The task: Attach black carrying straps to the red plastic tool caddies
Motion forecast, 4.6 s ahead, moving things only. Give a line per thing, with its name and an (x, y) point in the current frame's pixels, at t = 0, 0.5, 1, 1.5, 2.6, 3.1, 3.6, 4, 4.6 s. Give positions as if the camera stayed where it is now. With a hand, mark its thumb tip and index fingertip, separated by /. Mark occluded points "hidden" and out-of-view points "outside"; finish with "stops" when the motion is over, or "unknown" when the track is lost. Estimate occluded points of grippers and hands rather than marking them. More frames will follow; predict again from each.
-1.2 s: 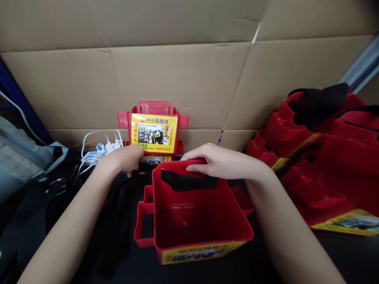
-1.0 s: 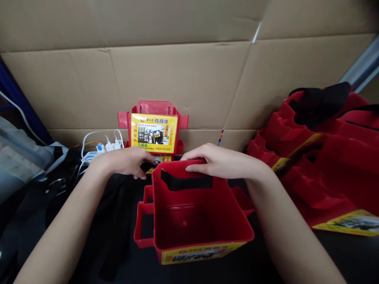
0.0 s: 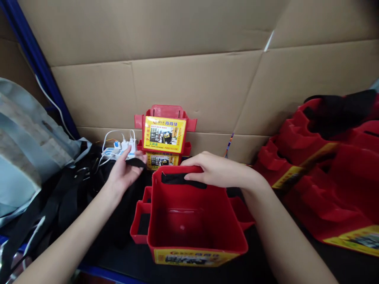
black carrying strap: (136, 163) (128, 133) (204, 134) (197, 147) (173, 137) (159, 148) (189, 139) (192, 143) (190, 146)
left hand: (133, 148)/(138, 150) (160, 138)/(149, 151) (177, 151)/(160, 165) (198, 131)/(199, 140) (171, 118)/(174, 111) (153, 107)/(155, 97) (181, 137)/(191, 126) (186, 142)/(195, 135) (187, 144)/(193, 138)
right hand: (188, 175)/(184, 180) (187, 171)/(173, 150) (247, 109)/(244, 100) (193, 145)/(188, 145) (230, 175)/(230, 169) (237, 152)/(237, 152) (195, 129)/(193, 124) (195, 132)/(199, 131) (192, 137)/(193, 144)

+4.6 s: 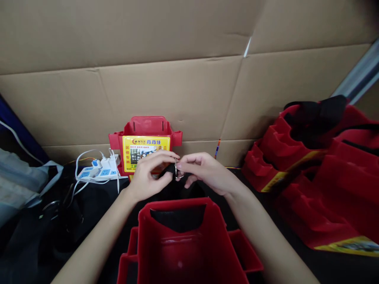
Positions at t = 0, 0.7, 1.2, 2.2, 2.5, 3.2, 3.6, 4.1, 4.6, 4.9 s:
black carrying strap: (175, 175) (174, 171) (176, 169) (182, 170) (178, 171) (170, 174) (178, 162) (203, 156) (175, 174) (174, 175)
left hand: (172, 170)/(177, 164) (180, 181)/(165, 169) (183, 178)/(172, 168) (179, 167)/(170, 168) (177, 166)/(176, 160) (167, 170)/(170, 162) (176, 165)/(173, 166) (175, 176)/(175, 174) (175, 179)/(177, 167) (180, 186)/(174, 167)
right hand: (176, 166)/(178, 172) (179, 168)/(187, 172) (178, 165)/(181, 158) (185, 164)/(183, 163) (175, 165)/(176, 162) (174, 170)/(167, 162) (181, 159)/(175, 153) (234, 124)/(227, 124) (176, 171)/(174, 173) (177, 174)/(172, 169)

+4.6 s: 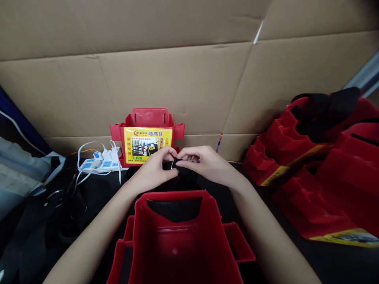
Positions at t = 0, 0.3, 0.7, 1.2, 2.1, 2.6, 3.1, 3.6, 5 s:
black carrying strap: (176, 166) (176, 166) (178, 169) (183, 164) (184, 163) (187, 163) (189, 163) (173, 164) (189, 159)
left hand: (177, 171)/(179, 159) (181, 177)/(176, 159) (182, 177)/(178, 165) (178, 166)/(174, 164) (175, 171)/(174, 162) (179, 168)/(168, 165) (180, 175)/(179, 180) (158, 162)/(143, 162) (170, 172)/(168, 170)
right hand: (178, 162)/(176, 164) (179, 165)/(174, 161) (182, 166)/(182, 167) (179, 170)/(174, 161) (183, 174)/(179, 159) (186, 173)/(182, 158) (191, 173)/(187, 156) (190, 173)/(183, 158) (198, 154)/(194, 154)

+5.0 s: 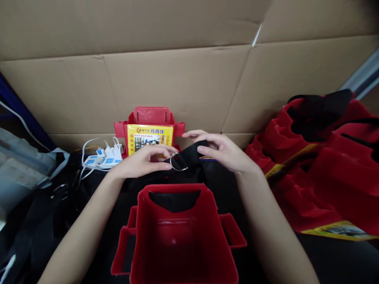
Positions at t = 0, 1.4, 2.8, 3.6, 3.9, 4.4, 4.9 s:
red plastic tool caddy: (179, 235) (179, 235) (221, 161) stops
black carrying strap: (188, 156) (176, 217) (221, 143) stops
red plastic tool caddy: (150, 133) (150, 133) (150, 133) (150, 133) (150, 133) (150, 137) (178, 185)
left hand: (170, 167)/(168, 166) (169, 187)/(166, 162) (172, 215)/(181, 209) (164, 215)/(171, 198) (165, 214)/(172, 199) (149, 139)/(145, 127) (163, 219)/(157, 215)
right hand: (197, 150)/(193, 150) (203, 205)/(187, 199) (232, 171)/(227, 164) (183, 215)/(172, 199) unknown

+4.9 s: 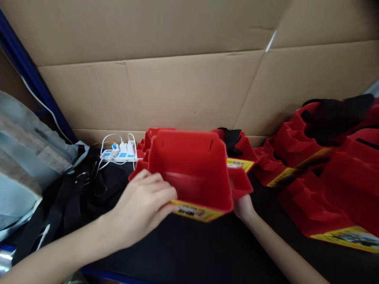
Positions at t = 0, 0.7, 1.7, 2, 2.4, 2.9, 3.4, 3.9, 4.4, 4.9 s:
red plastic tool caddy: (189, 175) (186, 198) (183, 200) stops
black carrying strap: hidden hidden (187, 127) (194, 151) (188, 140) (192, 157) (199, 162) (211, 136) (208, 146) (226, 162)
left hand: (176, 201)/(171, 198) (136, 171)/(134, 169) (135, 146)/(139, 150) (138, 139)/(137, 148) (180, 143)/(176, 150) (145, 138)/(140, 146) (194, 156)/(192, 142) (184, 125)/(185, 129) (183, 139)/(191, 140) (222, 165)/(229, 151)
right hand: (232, 174)/(218, 162) (218, 182)/(205, 173) (239, 122)/(230, 120) (265, 128)/(258, 116) (197, 144)/(186, 140) (253, 151)/(243, 137) (225, 151)/(219, 144) (254, 158)/(242, 147) (242, 166)/(234, 164) (223, 158)/(223, 155)

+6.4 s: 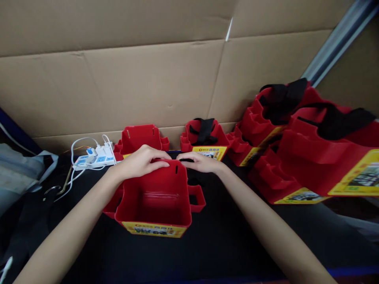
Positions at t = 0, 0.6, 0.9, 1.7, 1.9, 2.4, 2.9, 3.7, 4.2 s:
red plastic tool caddy: (154, 197) (155, 196) (155, 195) (155, 197) (155, 197) (161, 209) (160, 199) (165, 194) (165, 195)
black carrying strap: (185, 160) (183, 161) (182, 163) (180, 166) (180, 168) (160, 189) (176, 171) (172, 191) (167, 198)
left hand: (170, 164)/(174, 163) (170, 163)/(175, 163) (171, 164)/(175, 163) (168, 166)/(181, 167) (177, 171)/(179, 171) (143, 201)/(144, 202) (177, 188)/(169, 194) (161, 208)/(159, 202) (156, 213)/(145, 214)
right hand: (179, 163)/(174, 166) (176, 164)/(170, 168) (176, 166)/(166, 165) (182, 167)/(170, 164) (185, 175)/(169, 158) (182, 171)/(178, 171) (184, 167)/(179, 168) (187, 165)/(186, 168) (188, 166)/(188, 168)

